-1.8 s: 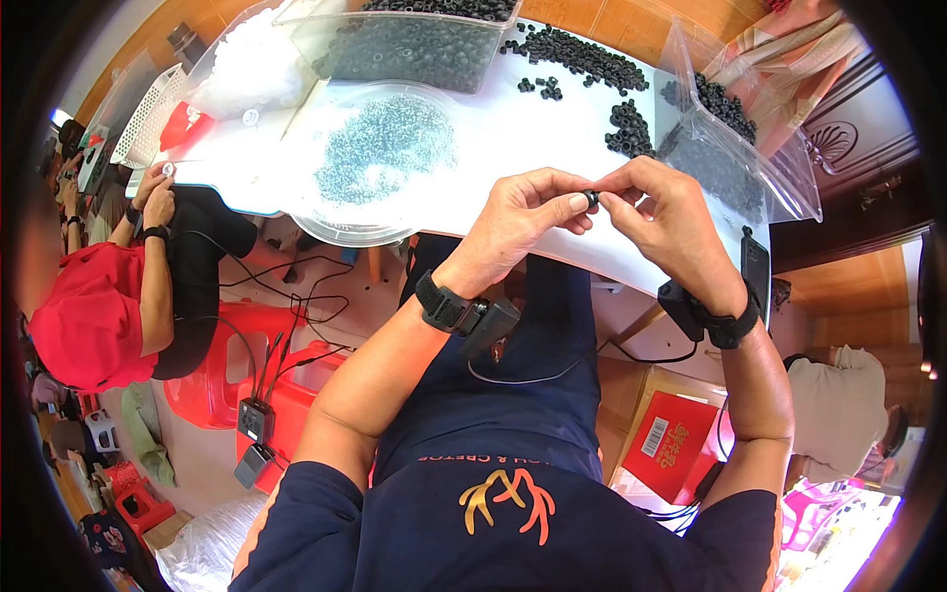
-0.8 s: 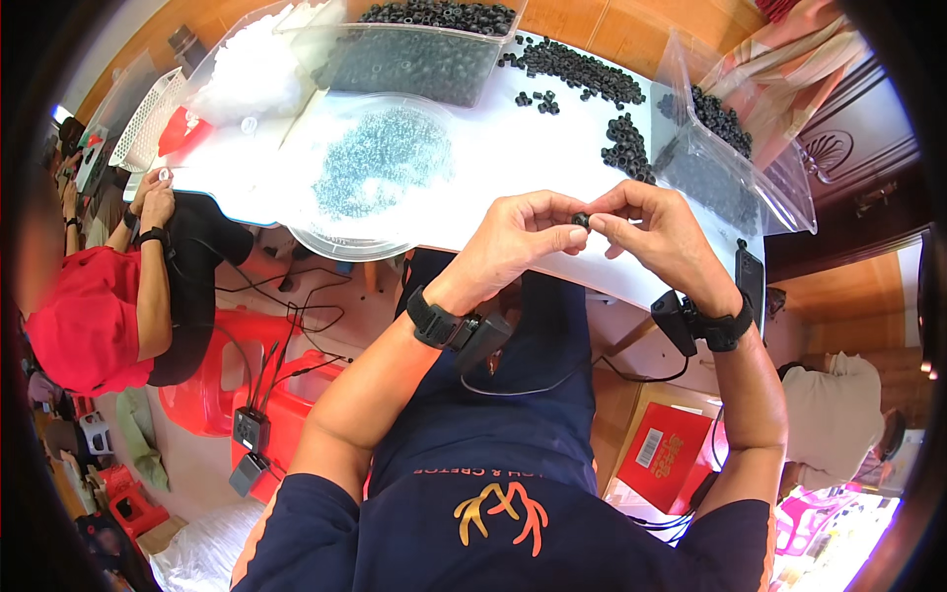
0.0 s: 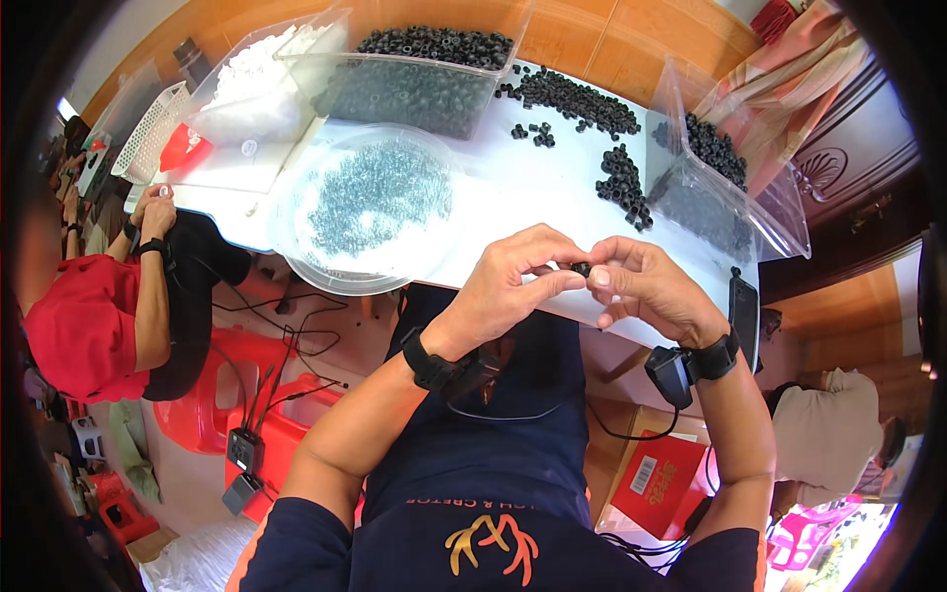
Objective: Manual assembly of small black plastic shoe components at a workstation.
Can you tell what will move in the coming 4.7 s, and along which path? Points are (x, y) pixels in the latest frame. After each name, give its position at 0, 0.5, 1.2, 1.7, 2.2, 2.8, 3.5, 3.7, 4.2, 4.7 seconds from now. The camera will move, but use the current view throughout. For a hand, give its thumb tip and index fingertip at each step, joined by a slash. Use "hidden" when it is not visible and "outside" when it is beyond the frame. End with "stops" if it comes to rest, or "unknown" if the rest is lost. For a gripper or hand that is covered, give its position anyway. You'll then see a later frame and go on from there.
black plastic ring housing: (582, 269) (586, 280) (586, 268) (592, 241) hidden hidden hidden hidden hidden hidden
black plastic ring housing: hidden hidden hidden hidden hidden hidden (580, 186) (578, 185) (552, 221) (546, 260)
left hand: (572, 284)/(587, 262) (582, 289)/(598, 272) (579, 282)/(594, 257) (552, 263)/(564, 233) (541, 257)/(550, 241) (542, 256)/(551, 243) (541, 253)/(552, 241) (543, 252)/(555, 238) (538, 240)/(545, 215) (538, 276)/(539, 259)
right hand: (596, 270)/(585, 264) (597, 274)/(578, 294) (603, 260)/(583, 281) (602, 244)/(583, 241) (751, 115)/(741, 106) (636, 227)/(635, 217) (593, 188)/(587, 181) (586, 192)/(586, 181) (562, 216)/(553, 218) (558, 222)/(555, 231)

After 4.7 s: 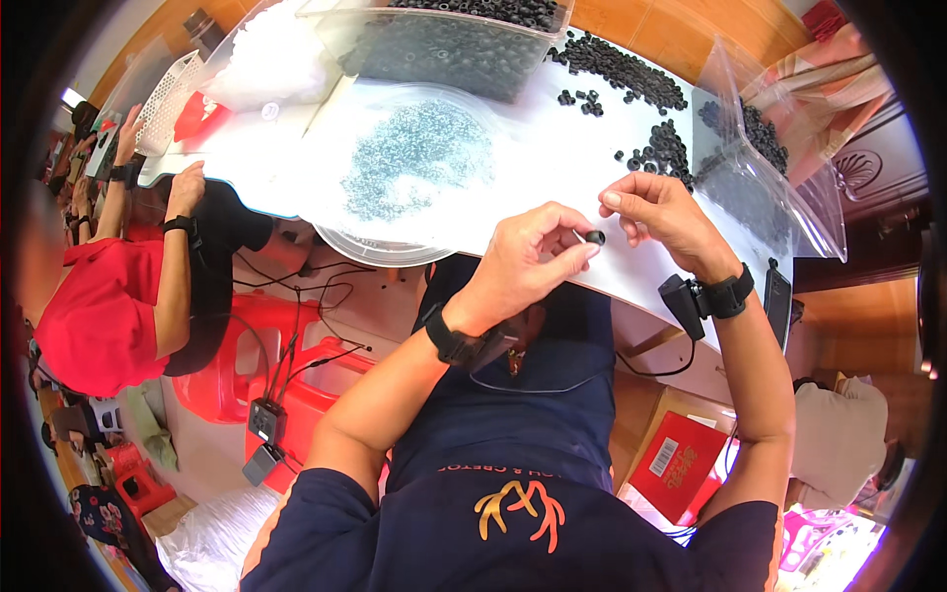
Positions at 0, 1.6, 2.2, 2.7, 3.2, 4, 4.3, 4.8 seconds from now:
black plastic ring housing: (595, 237) (601, 189) (604, 201) (602, 197) (598, 190) (602, 195) stops
small black plastic insert: (618, 155) (618, 155) (618, 155) (612, 149) (616, 173) (619, 190) stops
left hand: (586, 253)/(588, 235) (592, 193)/(603, 179) (598, 206)/(607, 196) (596, 204)/(605, 192) (590, 196)/(604, 179) unknown
right hand: (609, 198)/(604, 206) (644, 209)/(629, 176) (648, 171)/(639, 165) (622, 154)/(619, 148) (621, 175)/(608, 167) (629, 194)/(615, 181) (623, 193)/(610, 180) (628, 195)/(621, 183)

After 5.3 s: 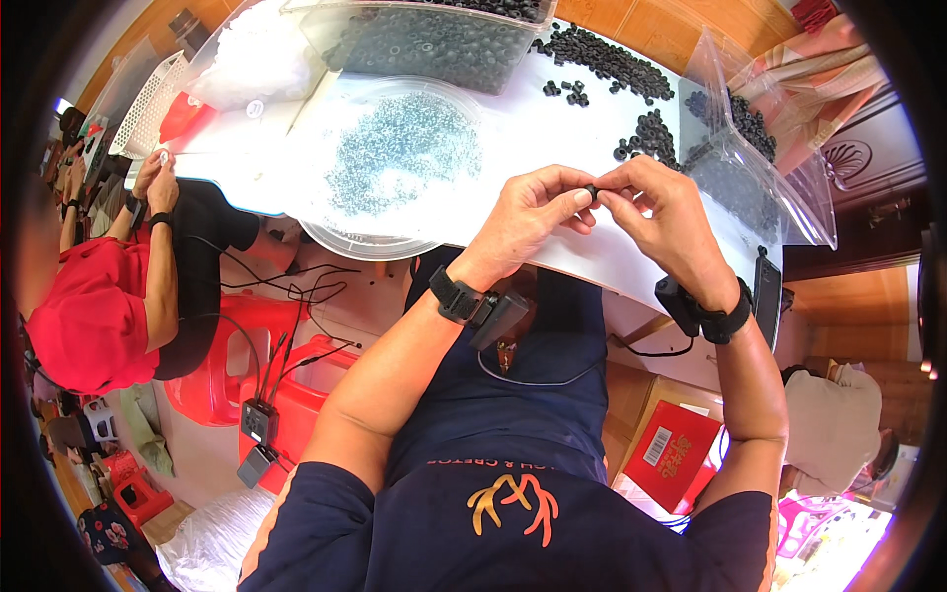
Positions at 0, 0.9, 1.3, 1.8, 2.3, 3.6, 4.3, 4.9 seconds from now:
black plastic ring housing: (590, 192) (626, 229) (644, 248) (696, 171) hidden hidden hidden hidden
black plastic ring housing: hidden hidden hidden hidden hidden (586, 217) (503, 269) (500, 262)
left hand: (587, 196)/(599, 185) (614, 236)/(628, 213) (630, 261)/(656, 234) (612, 227)/(627, 175) (576, 200)/(586, 176) (574, 226)/(587, 206) (501, 280)/(502, 264) (498, 278)/(502, 254)
right hand: (609, 197)/(605, 184) (649, 227)/(620, 224) (665, 257)/(628, 243) (724, 179)/(695, 182) (655, 156)/(647, 150) (602, 138)/(601, 149) (476, 183)/(465, 180) (463, 158)/(459, 160)

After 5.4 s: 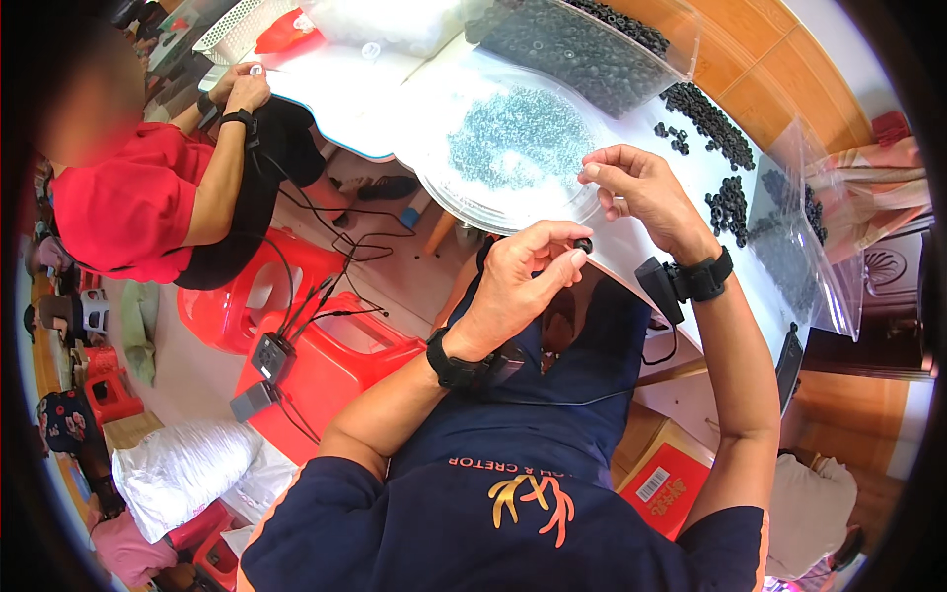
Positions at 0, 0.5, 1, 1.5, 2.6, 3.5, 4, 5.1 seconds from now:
black plastic ring housing: (583, 246) (557, 192) (586, 180) (655, 205) (675, 213) (677, 212) (679, 216) (682, 222)
small clear glass bead: (583, 169) (579, 164) (606, 170) hidden hidden hidden hidden hidden
small black plastic insert: hidden hidden hidden hidden hidden (697, 171) (690, 199) (693, 224)
left hand: (578, 263)/(587, 237) (559, 208)/(558, 181) (582, 194)/(584, 169) (654, 214)/(657, 196) (671, 219)/(680, 207) (674, 219)/(679, 205) (677, 224)/(684, 210) (677, 226)/(684, 212)
right hand: (590, 171)/(583, 169) (590, 168)/(581, 159) (617, 178)/(604, 165) (668, 219)/(665, 194) (674, 154)/(674, 149) (705, 169)/(692, 158) (697, 205)/(686, 191) (702, 222)/(693, 216)

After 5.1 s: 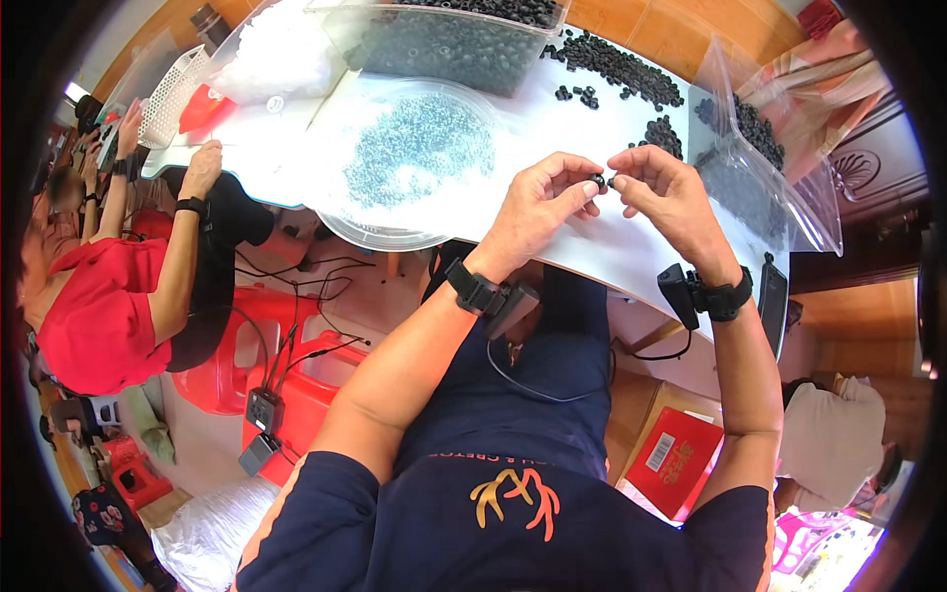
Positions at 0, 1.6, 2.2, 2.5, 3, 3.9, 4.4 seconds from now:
black plastic ring housing: (599, 184) (598, 187) (599, 189) (605, 196) (628, 222) (637, 231) (631, 217)
right hand: (620, 178)/(611, 173) (616, 182)/(616, 179) (612, 187)/(615, 181) (616, 195)/(616, 193) (652, 220)/(627, 227) (660, 229)/(629, 240) (648, 227)/(641, 226)

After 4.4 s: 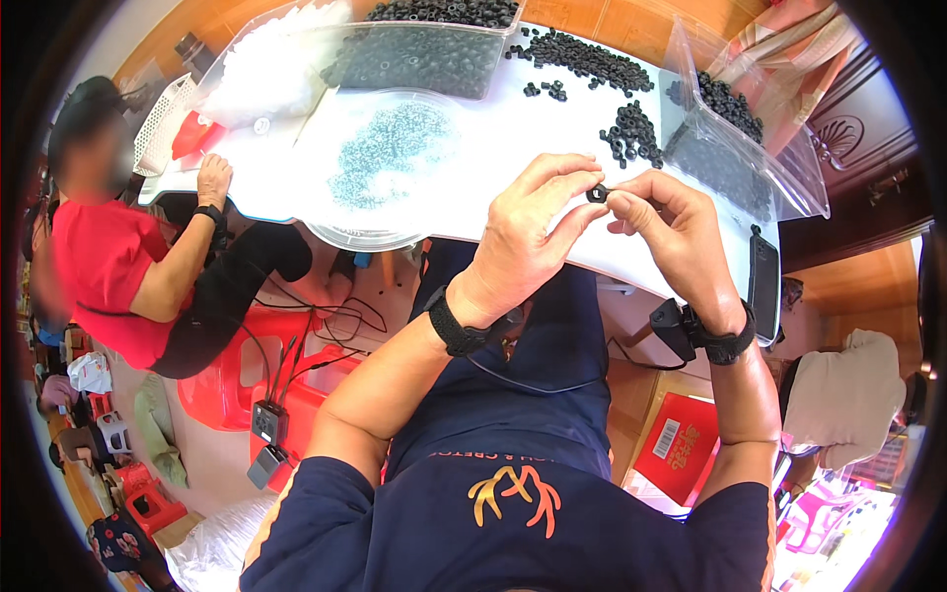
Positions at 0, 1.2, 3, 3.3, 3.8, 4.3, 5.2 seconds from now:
black plastic ring housing: (596, 194) (558, 203) (529, 188) (556, 185) (571, 195) (578, 197) (597, 221)
small black plastic insert: hidden hidden (570, 137) (580, 185) (582, 197) (587, 199) hidden
left hand: (598, 211)/(600, 181) (556, 215)/(568, 197) (529, 201)/(538, 179) (559, 201)/(563, 175) (574, 210)/(578, 188) (578, 211)/(582, 191) (593, 234)/(600, 205)
right hand: (615, 202)/(609, 202) (613, 174)/(605, 186) (581, 134)/(562, 133) (593, 184)/(583, 180) (593, 198)/(586, 194) (601, 200)/(596, 197) (617, 216)/(598, 230)

